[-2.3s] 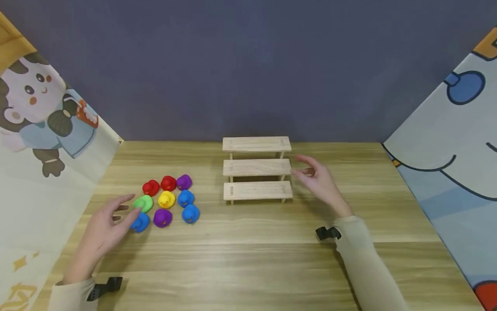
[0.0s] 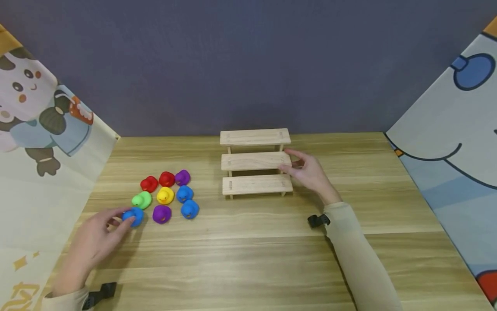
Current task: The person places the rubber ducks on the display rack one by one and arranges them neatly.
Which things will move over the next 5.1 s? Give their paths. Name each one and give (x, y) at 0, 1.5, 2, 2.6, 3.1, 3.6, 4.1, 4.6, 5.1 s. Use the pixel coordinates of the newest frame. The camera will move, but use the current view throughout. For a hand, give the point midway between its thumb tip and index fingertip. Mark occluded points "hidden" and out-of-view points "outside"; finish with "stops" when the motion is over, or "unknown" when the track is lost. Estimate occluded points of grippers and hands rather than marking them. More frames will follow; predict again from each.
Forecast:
blue rubber duck: (133, 217) (164, 192) (179, 185) (204, 176) (221, 167) (240, 161) (251, 149) (262, 141) (267, 136)
left hand: (133, 216) (165, 191) (181, 184) (207, 174) (225, 165) (244, 160) (257, 148) (268, 137) (273, 132)

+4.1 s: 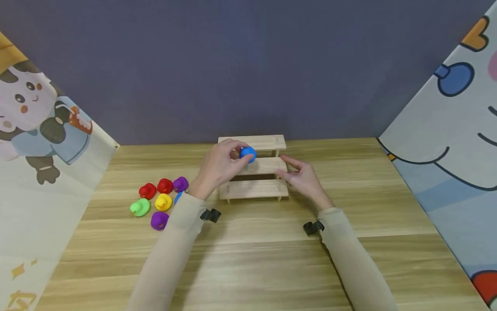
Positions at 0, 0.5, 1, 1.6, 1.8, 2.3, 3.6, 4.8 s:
blue rubber duck: (248, 155) (258, 147) (262, 142) stops
left hand: (253, 153) (263, 142) (268, 137) (272, 135) (272, 135) (273, 136) (226, 159) (157, 198)

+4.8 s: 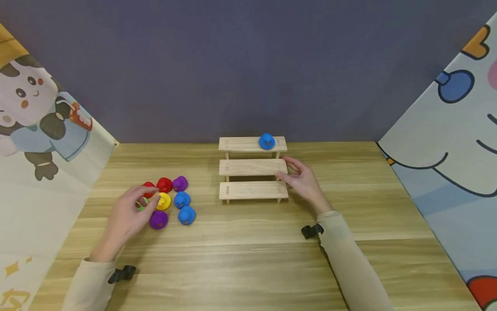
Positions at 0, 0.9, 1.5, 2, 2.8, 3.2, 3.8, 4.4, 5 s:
green rubber duck: (141, 205) (138, 206) (140, 208) (141, 209) (136, 210) (142, 206) (152, 200) (168, 192) (185, 184)
left hand: (158, 196) (138, 207) (138, 208) (140, 210) (137, 208) (142, 205) (154, 200) (170, 193) (189, 185)

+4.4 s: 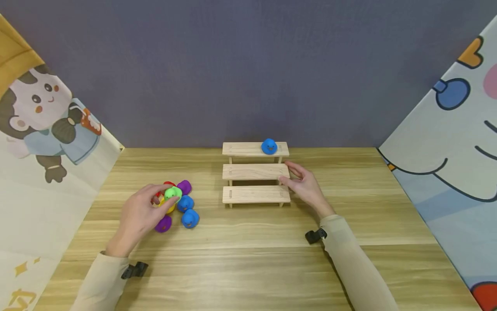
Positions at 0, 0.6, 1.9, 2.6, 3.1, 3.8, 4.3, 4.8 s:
green rubber duck: (173, 194) (190, 186) (221, 163) (239, 153) (247, 147) (251, 147) stops
left hand: (175, 196) (193, 187) (224, 163) (244, 151) (253, 145) (258, 145) stops

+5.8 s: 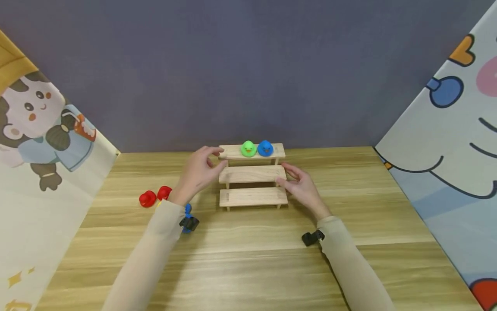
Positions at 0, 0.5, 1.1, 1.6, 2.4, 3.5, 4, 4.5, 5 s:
left hand: (227, 157) (209, 168) (182, 181) (157, 189) (141, 200) (146, 200) (146, 200) (147, 198) (146, 195)

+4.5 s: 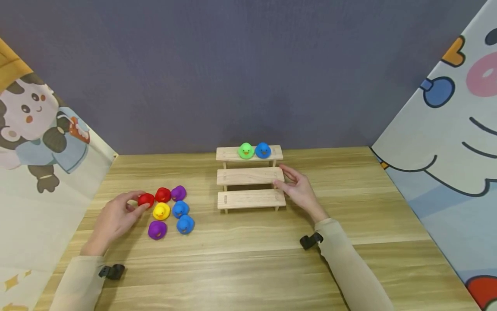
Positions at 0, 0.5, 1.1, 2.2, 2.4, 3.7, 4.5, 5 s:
red rubber duck: (146, 200) (147, 198) (154, 190) (185, 174) (191, 169) (221, 153) (227, 151) (231, 151)
left hand: (145, 201) (144, 198) (152, 191) (186, 174) (192, 169) (224, 151) (232, 149) (234, 149)

